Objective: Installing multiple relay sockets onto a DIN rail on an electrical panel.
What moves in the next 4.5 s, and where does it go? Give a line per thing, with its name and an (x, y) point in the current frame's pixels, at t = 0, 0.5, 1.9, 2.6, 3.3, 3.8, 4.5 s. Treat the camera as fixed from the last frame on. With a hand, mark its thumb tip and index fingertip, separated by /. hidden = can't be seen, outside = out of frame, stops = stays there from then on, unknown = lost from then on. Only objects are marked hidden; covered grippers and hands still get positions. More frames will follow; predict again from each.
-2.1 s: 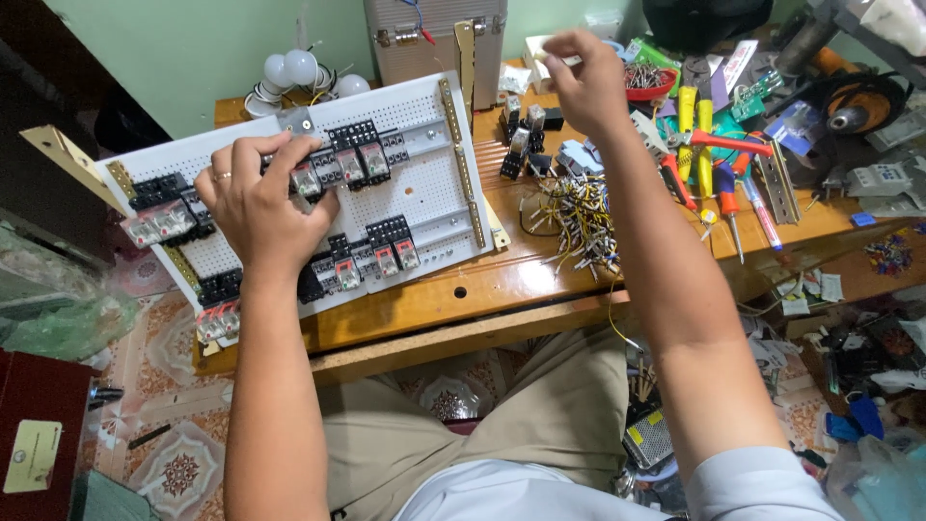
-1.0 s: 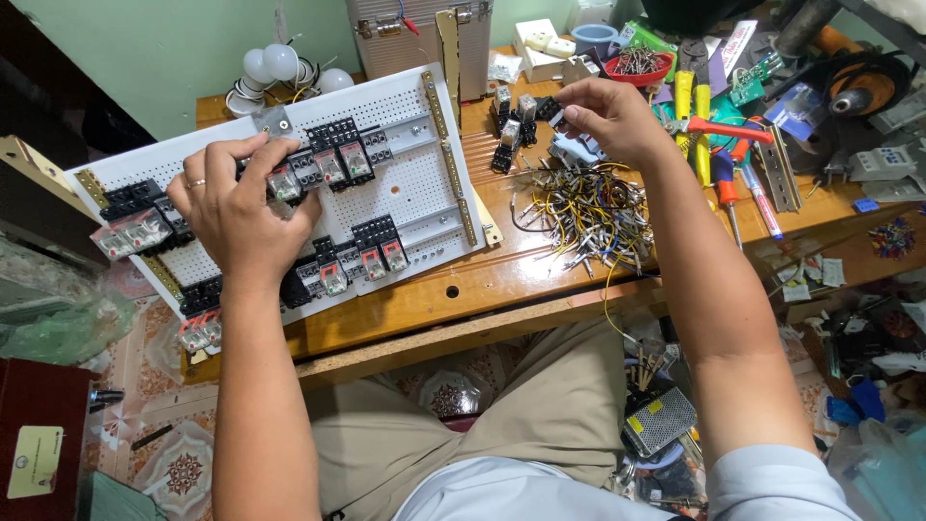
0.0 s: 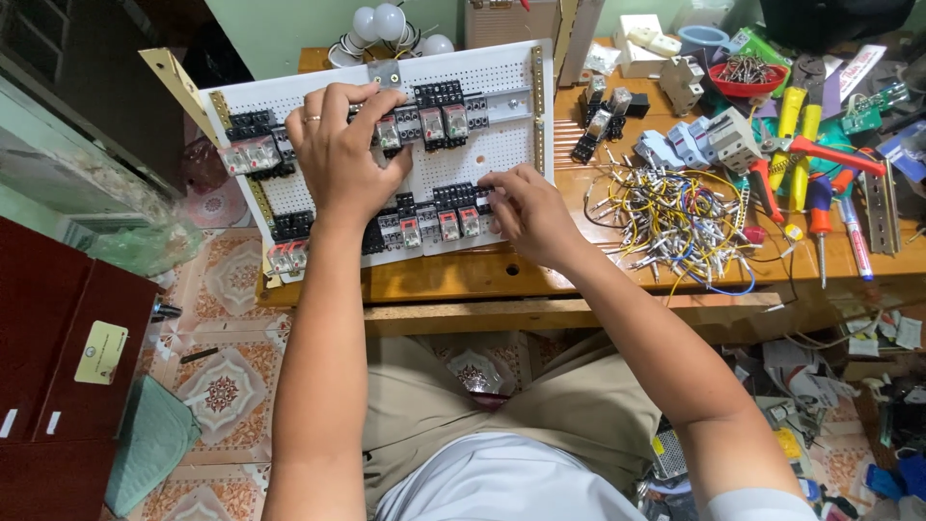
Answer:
small black terminal block: (638, 104) (638, 104) (687, 64) (696, 114) outside outside (780, 168)
left hand: (409, 140)/(401, 100) (414, 136)/(400, 97) (418, 141)/(406, 92) (421, 136)/(406, 91) (397, 168)/(384, 123) (379, 175)/(366, 122) (425, 154)/(388, 108)
right hand: (492, 196)/(480, 186) (484, 222)/(488, 197) (676, 80)/(692, 45) (677, 125)/(698, 91) outside outside (757, 192)/(790, 153)

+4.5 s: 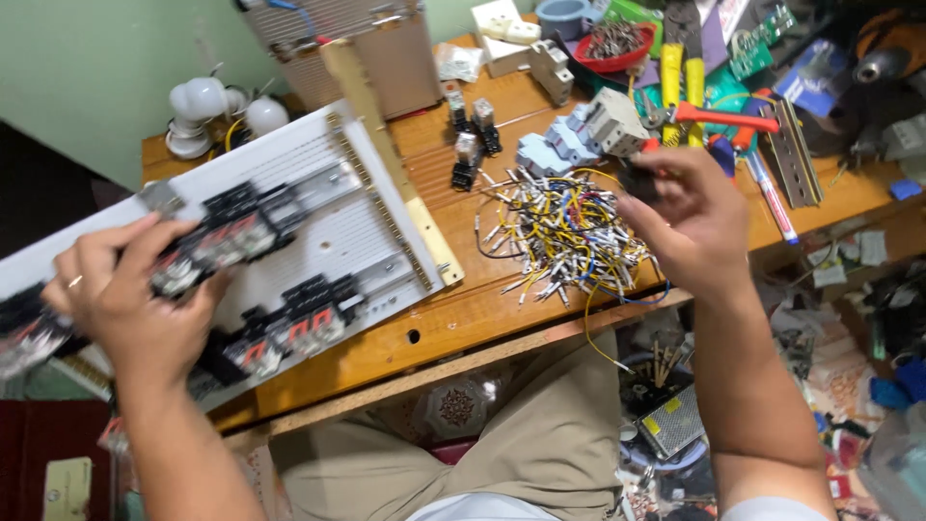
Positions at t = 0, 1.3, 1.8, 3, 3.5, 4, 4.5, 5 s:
small black terminal block: (639, 182) hidden (480, 181) (480, 181) (480, 181) (524, 122) (461, 233) (392, 319)
clear relay on black socket: (466, 161) (449, 162) (355, 297) (357, 302) stops
left hand: (253, 261)/(189, 225) (234, 251)/(187, 220) stops
right hand: (625, 211)/(644, 164) (453, 172)/(441, 131) (357, 308)/(336, 288) (379, 306)/(356, 287) (405, 317)/(366, 253) (539, 117)/(524, 102) (482, 242)/(456, 217) (411, 322)/(387, 292)

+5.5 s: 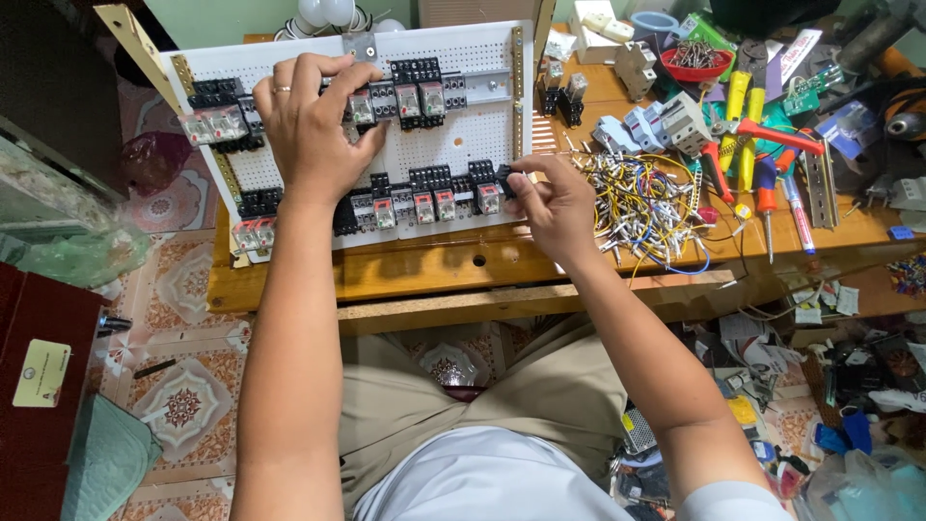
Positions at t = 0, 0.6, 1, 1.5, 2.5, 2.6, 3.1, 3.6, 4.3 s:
pair of clear relays on black sockets: (563, 94) (563, 94) (563, 94) (563, 94) (568, 90) (586, 66) (486, 75) (487, 85) (488, 87)
right hand: (513, 179)/(512, 170) (504, 198)/(501, 169) (506, 191)/(500, 167) (502, 200)/(499, 173) (574, 99)/(570, 70) (598, 71)/(598, 40) (503, 78)/(497, 54) (482, 114)/(478, 27) (478, 120)/(476, 44)

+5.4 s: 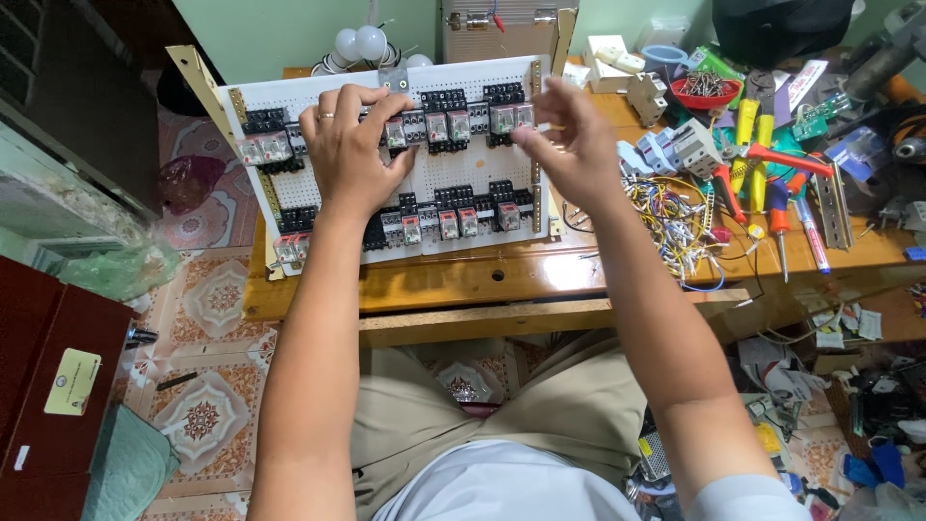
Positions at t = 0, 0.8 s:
left hand: (415, 141)/(408, 104) (404, 149)/(380, 84)
right hand: (516, 135)/(544, 80) (549, 228)/(564, 206)

